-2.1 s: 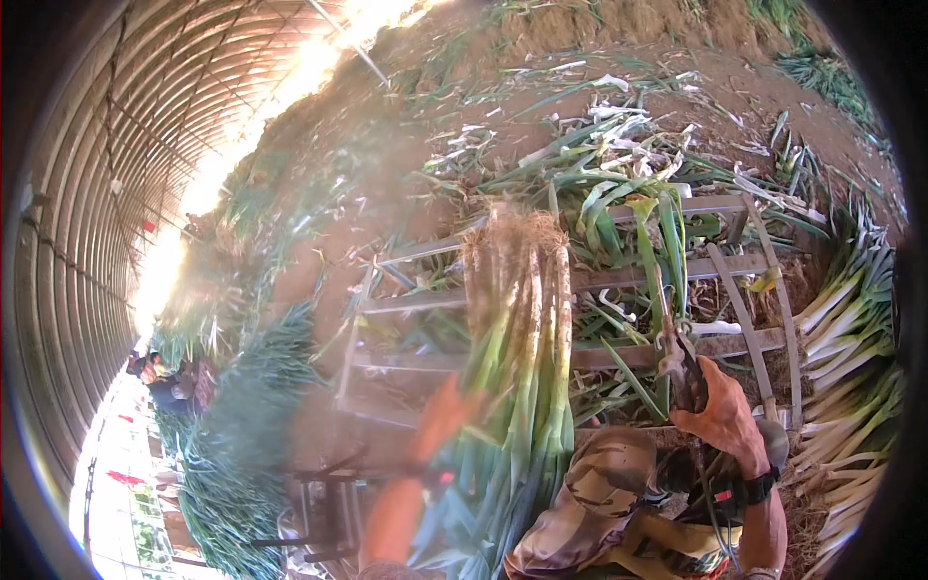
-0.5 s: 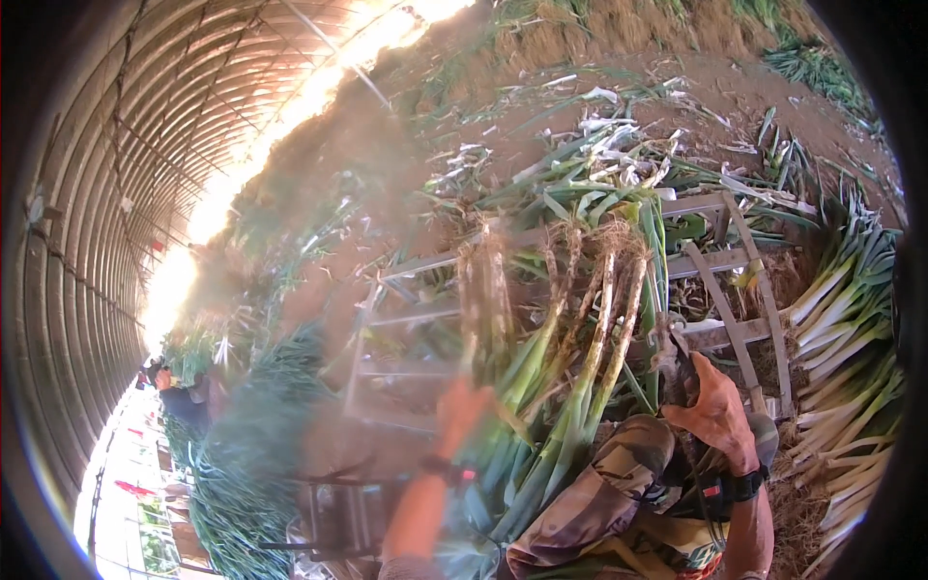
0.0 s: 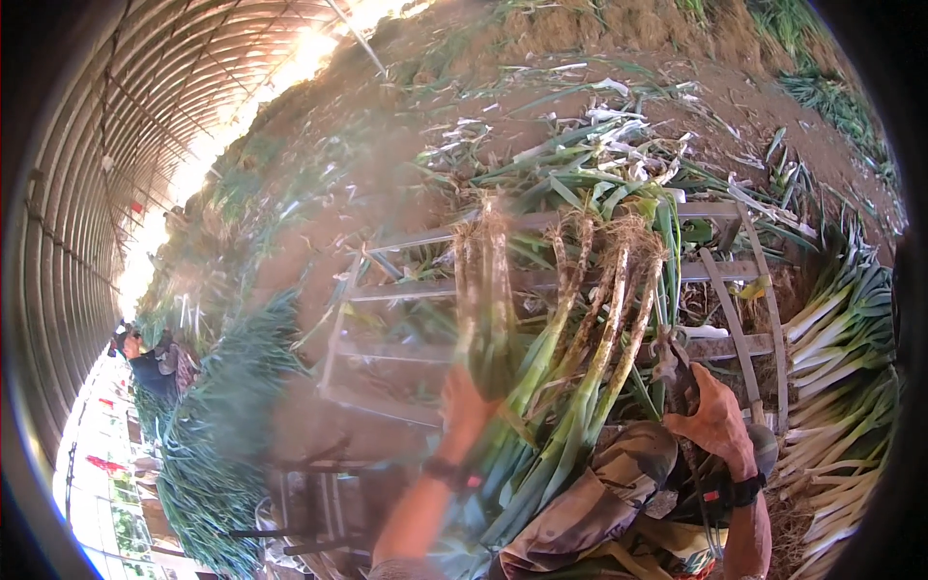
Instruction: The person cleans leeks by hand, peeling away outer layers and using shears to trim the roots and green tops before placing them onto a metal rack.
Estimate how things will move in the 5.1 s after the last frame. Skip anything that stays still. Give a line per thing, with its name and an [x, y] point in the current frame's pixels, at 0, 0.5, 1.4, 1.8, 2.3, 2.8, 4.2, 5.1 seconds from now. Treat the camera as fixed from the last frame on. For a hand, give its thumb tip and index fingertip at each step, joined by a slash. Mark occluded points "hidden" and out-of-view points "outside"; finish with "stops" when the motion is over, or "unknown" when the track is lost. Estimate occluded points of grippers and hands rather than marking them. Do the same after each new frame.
metal shears with hose: [677, 374] [680, 380] [678, 382] [680, 383] [683, 386] [683, 387] [696, 391] [669, 416]
bunch of unpeeled leeks: [483, 336] [453, 325] stops
left hand: [502, 397]/[455, 360] [453, 396]/[427, 353] [505, 388]/[505, 385] [495, 387]/[476, 373] [531, 382]/[520, 366] [569, 383]/[552, 345] [592, 408]/[582, 385] [601, 379]/[589, 369]
right hand: [673, 416]/[693, 369] [676, 423]/[696, 381] [674, 425]/[695, 378] [673, 427]/[696, 374] [677, 428]/[701, 376] [676, 428]/[701, 374] [684, 429]/[703, 386] [672, 452]/[690, 432]

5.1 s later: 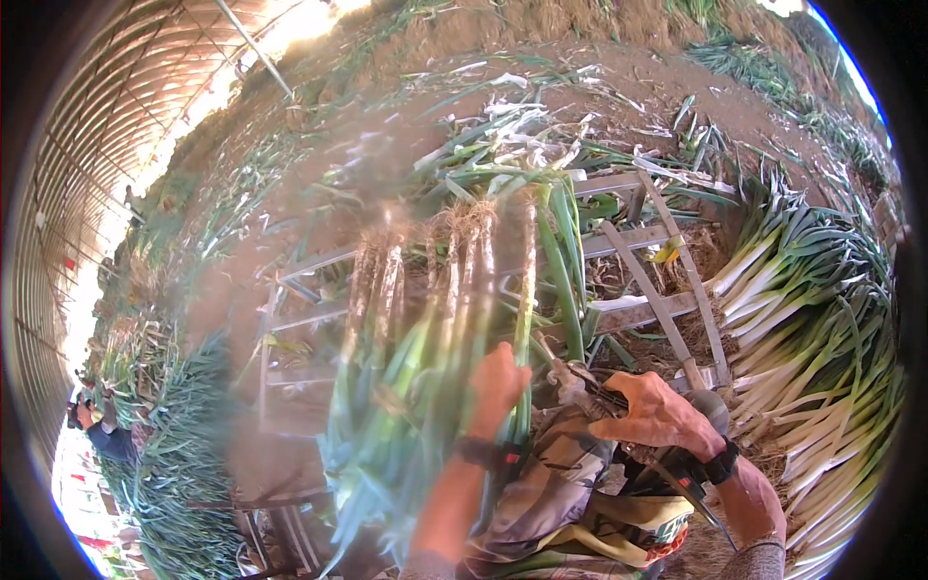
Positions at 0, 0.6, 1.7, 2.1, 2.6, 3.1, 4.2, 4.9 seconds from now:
metal shears with hose: [589, 391] [569, 365] [557, 276] [585, 379] [588, 335] [551, 384] [531, 414] [528, 415]
leek: [522, 355] [516, 352] [514, 328] [509, 330] [543, 362] [512, 354] stops
left hand: [520, 367]/[507, 360] [521, 370]/[509, 360] [528, 365]/[514, 355] [522, 352]/[501, 329] [535, 398]/[519, 378] [493, 388]/[475, 375] [497, 383]/[479, 375] [495, 382]/[486, 385]
right hand: [599, 427]/[617, 404] [574, 399]/[602, 379] [558, 303]/[579, 292] [603, 417]/[614, 388] [593, 369]/[614, 345] [571, 422]/[587, 390] [548, 450]/[571, 415] [548, 458]/[569, 423]

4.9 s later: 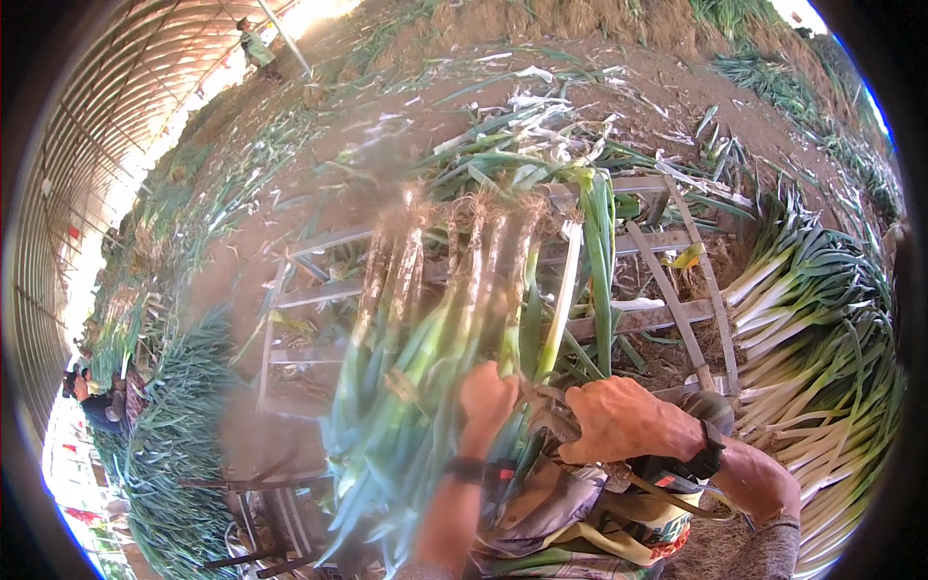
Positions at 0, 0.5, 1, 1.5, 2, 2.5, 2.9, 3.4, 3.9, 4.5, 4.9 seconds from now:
metal shears with hose: [550, 410] [558, 380] [545, 359] [538, 315] [535, 282] [552, 390] [548, 346] [544, 343] [535, 332] [549, 332] [560, 348]
leek: [510, 345] [517, 343] [511, 342] [510, 340] [510, 333] [505, 335] [516, 337] [521, 332] [524, 333] [527, 329] [548, 345]
left hand: [510, 375]/[500, 377] [515, 374]/[505, 376] [515, 378]/[496, 372] [511, 378]/[498, 379] [512, 374]/[497, 373] [508, 373]/[490, 369] [505, 377]/[490, 374] [507, 377]/[490, 369] [506, 377]/[490, 371] [506, 374]/[483, 365] [522, 385]/[501, 382]
right hand: [568, 455]/[589, 421] [574, 419]/[599, 394] [553, 389]/[582, 378] [548, 346]/[566, 336] [543, 310]/[561, 299] [568, 426]/[587, 404] [561, 379]/[579, 363] [551, 374]/[574, 366] [551, 366]/[558, 355] [563, 365]/[580, 351] [574, 382]/[594, 360]

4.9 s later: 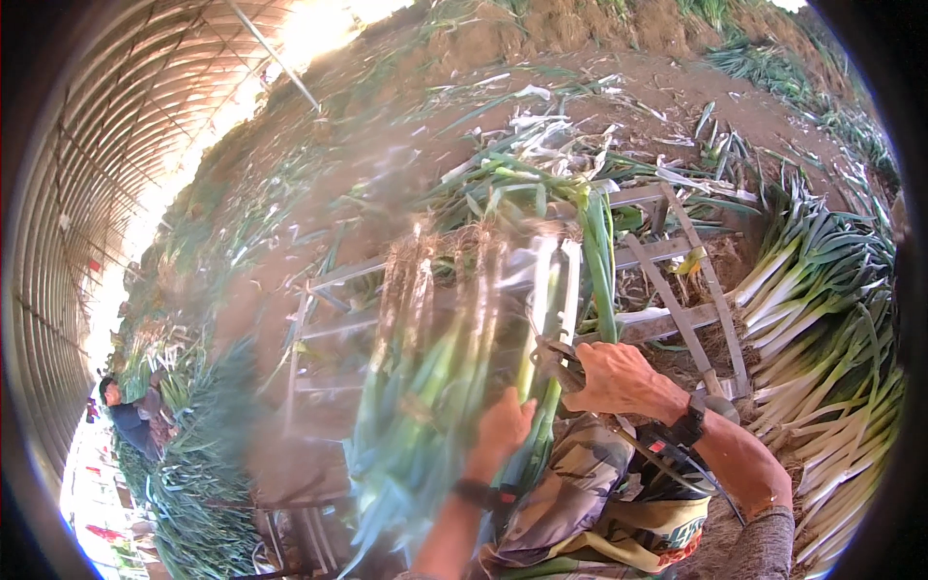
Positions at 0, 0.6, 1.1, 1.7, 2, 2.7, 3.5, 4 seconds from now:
metal shears with hose: [560, 364] [516, 415] [520, 410] [534, 416] [535, 379] [528, 312] [550, 369] [517, 430]
leek: [486, 348] [475, 365] [481, 361] [493, 367] [493, 363] [501, 355] [523, 380] [514, 340]
left hand: [532, 402]/[513, 399] [480, 412]/[474, 400] [489, 402]/[478, 392] [498, 407]/[484, 390] [500, 393]/[486, 380] [500, 395]/[491, 384] [521, 406]/[513, 398] [473, 402]/[458, 388]
right hand: [574, 396]/[595, 373] [547, 439]/[528, 417] [547, 442]/[555, 421] [558, 441]/[572, 419] [553, 411]/[571, 388] [544, 343]/[535, 317] [562, 389]/[587, 378] [545, 461]/[552, 436]

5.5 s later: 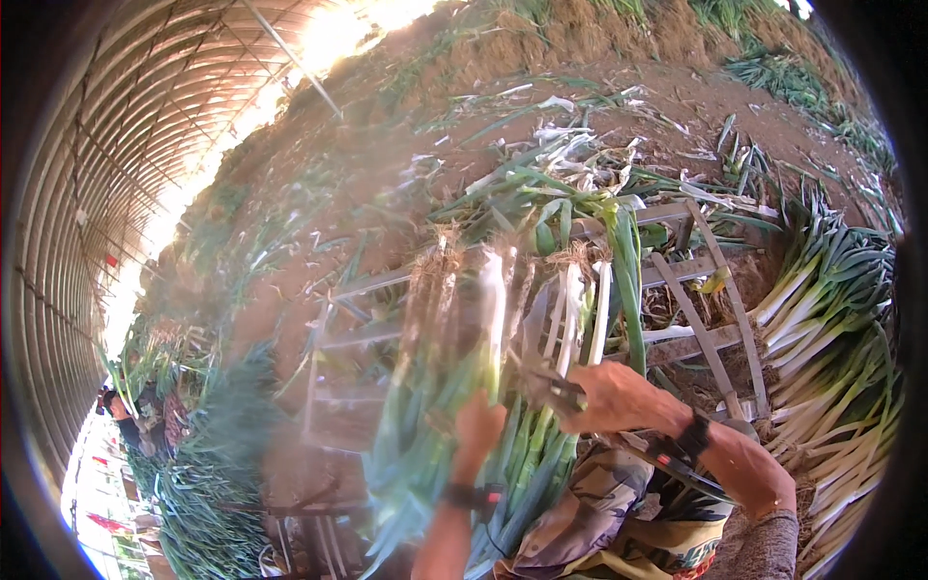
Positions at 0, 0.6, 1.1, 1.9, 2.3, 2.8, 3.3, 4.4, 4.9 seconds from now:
metal shears with hose: [550, 387] [583, 404] [563, 417] [533, 437] [537, 403] [538, 435] [524, 469] [530, 427] [543, 365]
leek: [492, 370] [545, 392] [527, 384] stops
left hand: [497, 406]/[488, 398] [532, 436]/[521, 422] [502, 409]/[488, 391] [483, 421]/[476, 404] [488, 418]/[477, 410] [475, 433]/[471, 421] [485, 429]/[466, 416] [494, 420]/[482, 400] [499, 416]/[489, 400]
right hand: [570, 424]/[577, 402] [601, 436]/[614, 409] [581, 439]/[582, 412] [557, 471]/[563, 452] [553, 440]/[561, 421] [559, 473]/[575, 448] [535, 503]/[547, 483] [551, 466]/[564, 444] [567, 396]/[552, 363]

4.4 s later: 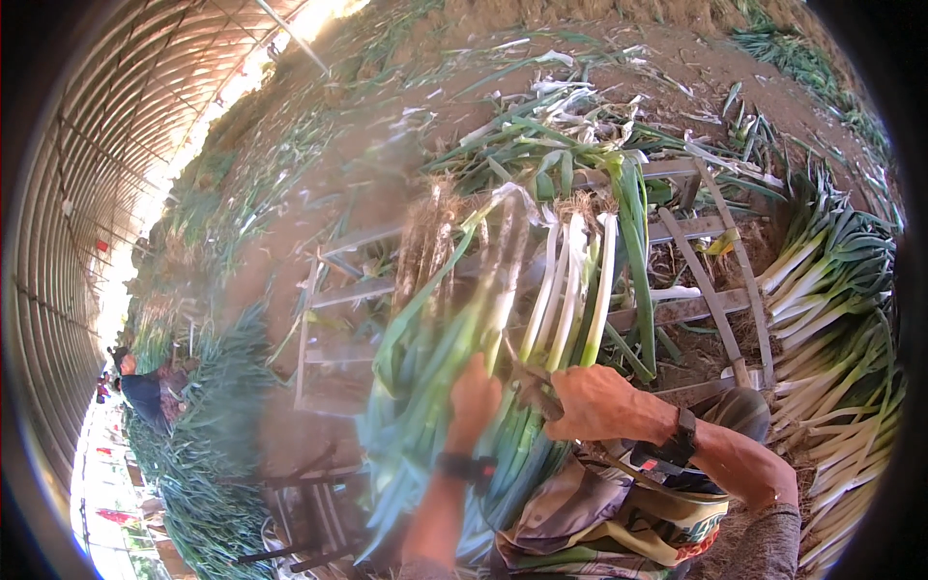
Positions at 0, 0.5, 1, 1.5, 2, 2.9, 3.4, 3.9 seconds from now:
metal shears with hose: [534, 389] [546, 320] [545, 282] [566, 338] [526, 375] [527, 334] [526, 281] [521, 265]
leek: [492, 345] [500, 341] [502, 341] [520, 343] [518, 332] stops
leek: hidden hidden hidden hidden [459, 341] [477, 339] [481, 330] [481, 325]
left hand: [493, 379]/[479, 358] [498, 375]/[487, 357] [503, 373]/[485, 352] [514, 372]/[503, 348] [460, 369]/[449, 352] [475, 374]/[462, 356] stops
right hand: [556, 432]/[569, 408] [573, 354]/[555, 318] [555, 311]/[551, 289] [585, 378]/[602, 349] [545, 415]/[559, 387] [545, 369]/[556, 355] [544, 311]/[530, 285] [534, 294]/[544, 288]

